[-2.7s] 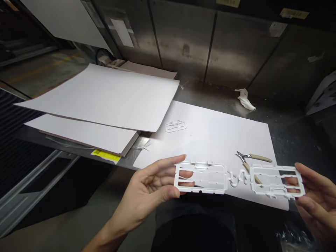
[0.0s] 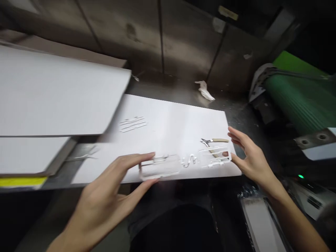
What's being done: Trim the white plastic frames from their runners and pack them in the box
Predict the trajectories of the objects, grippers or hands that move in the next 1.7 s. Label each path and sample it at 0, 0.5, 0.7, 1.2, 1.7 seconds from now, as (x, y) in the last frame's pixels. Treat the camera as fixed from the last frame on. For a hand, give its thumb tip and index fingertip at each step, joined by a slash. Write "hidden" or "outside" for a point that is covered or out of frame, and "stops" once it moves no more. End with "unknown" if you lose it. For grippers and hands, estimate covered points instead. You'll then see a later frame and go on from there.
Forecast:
beige-handled cutters: (214, 146) (213, 145) (211, 145) (193, 157) (192, 158)
white plastic frames on runner: (184, 158) (178, 146) (178, 143) (184, 142) (188, 144)
right hand: (223, 154)/(229, 130) (209, 153)/(214, 152) (211, 153)/(208, 146) (191, 162)/(189, 166) (188, 158)/(193, 172)

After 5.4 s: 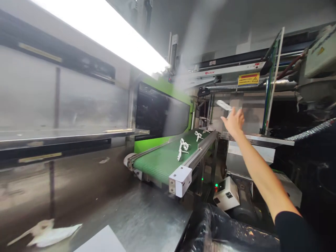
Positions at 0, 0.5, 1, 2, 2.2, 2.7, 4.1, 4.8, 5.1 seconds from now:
right hand: (221, 119)/(227, 113) (180, 152)/(182, 152) outside outside outside outside outside outside outside

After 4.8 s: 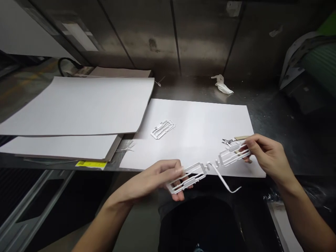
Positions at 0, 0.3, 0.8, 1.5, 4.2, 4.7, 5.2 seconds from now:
beige-handled cutters: (234, 141) (234, 141) (226, 157) (215, 152) (235, 149) stops
white plastic frames on runner: (212, 166) (204, 159) (200, 133) (213, 140) hidden hidden hidden
white plastic frames on runner: hidden hidden hidden hidden outside (214, 152) (205, 164)
left hand: (183, 166)/(179, 184) (182, 179)/(177, 172) (183, 158)/(176, 145) (189, 165)/(184, 151) unknown
right hand: (245, 141)/(242, 148) (236, 156)/(232, 132) (230, 163)/(222, 155) (215, 155)/(215, 160) outside (272, 174)/(279, 171) (254, 173)/(259, 171)

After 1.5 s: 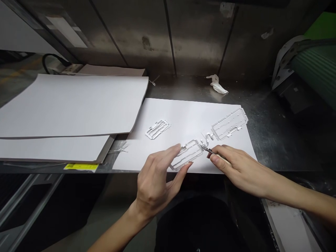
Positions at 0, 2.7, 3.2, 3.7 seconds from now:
beige-handled cutters: (210, 151) (230, 148) stops
white plastic frames on runner: hidden outside (209, 151) (199, 163)
right hand: (210, 154)/(210, 159) outside (265, 170)/(271, 168) (248, 171)/(252, 168)

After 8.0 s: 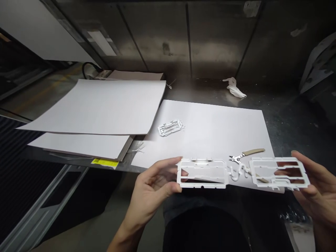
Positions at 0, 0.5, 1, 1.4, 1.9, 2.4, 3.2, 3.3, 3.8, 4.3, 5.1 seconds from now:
beige-handled cutters: (245, 157) (245, 157) (245, 157) (245, 157) (245, 157) (245, 157) (245, 157) (245, 157) (245, 157) (236, 166) (224, 158)
white plastic frames on runner: (239, 173) (230, 170) (207, 171) (210, 173) (212, 175) (216, 171) (223, 182) (223, 185) (210, 153) (215, 142) (223, 146)
left hand: (180, 182)/(179, 159) (176, 176)/(172, 154) (174, 169)/(163, 148) (171, 171)/(161, 150) (173, 170)/(166, 157) (172, 167)/(170, 162) (187, 183)/(182, 192) (192, 196)/(181, 195) (189, 177)/(190, 156) (192, 164)/(193, 149) (198, 168)/(201, 152)

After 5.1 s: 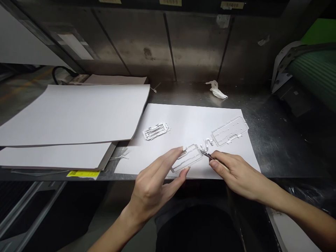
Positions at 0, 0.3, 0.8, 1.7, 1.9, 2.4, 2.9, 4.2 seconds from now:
beige-handled cutters: (208, 155) (203, 145) (222, 148) (217, 151) (213, 149) (210, 148) (210, 152) (307, 160)
white plastic frames on runner: (207, 144) (208, 128) (193, 112) (181, 144) (184, 147) (189, 151) (196, 151) hidden
single white plastic frame: hidden (185, 148) (163, 131) (157, 133) (157, 133) (157, 133) (157, 133) hidden
left hand: (183, 167)/(183, 151) (182, 159)/(179, 142) (164, 136)/(155, 124) (180, 148)/(180, 147) (182, 150)/(181, 148) (187, 153)/(187, 150) (197, 160)/(197, 141) unknown
right hand: (209, 161)/(217, 171) (206, 152)/(212, 159) (203, 123)/(193, 114) (226, 157)/(220, 150) (213, 155)/(214, 156) (207, 151)/(219, 162) (209, 155)/(220, 166) (334, 172)/(334, 160)

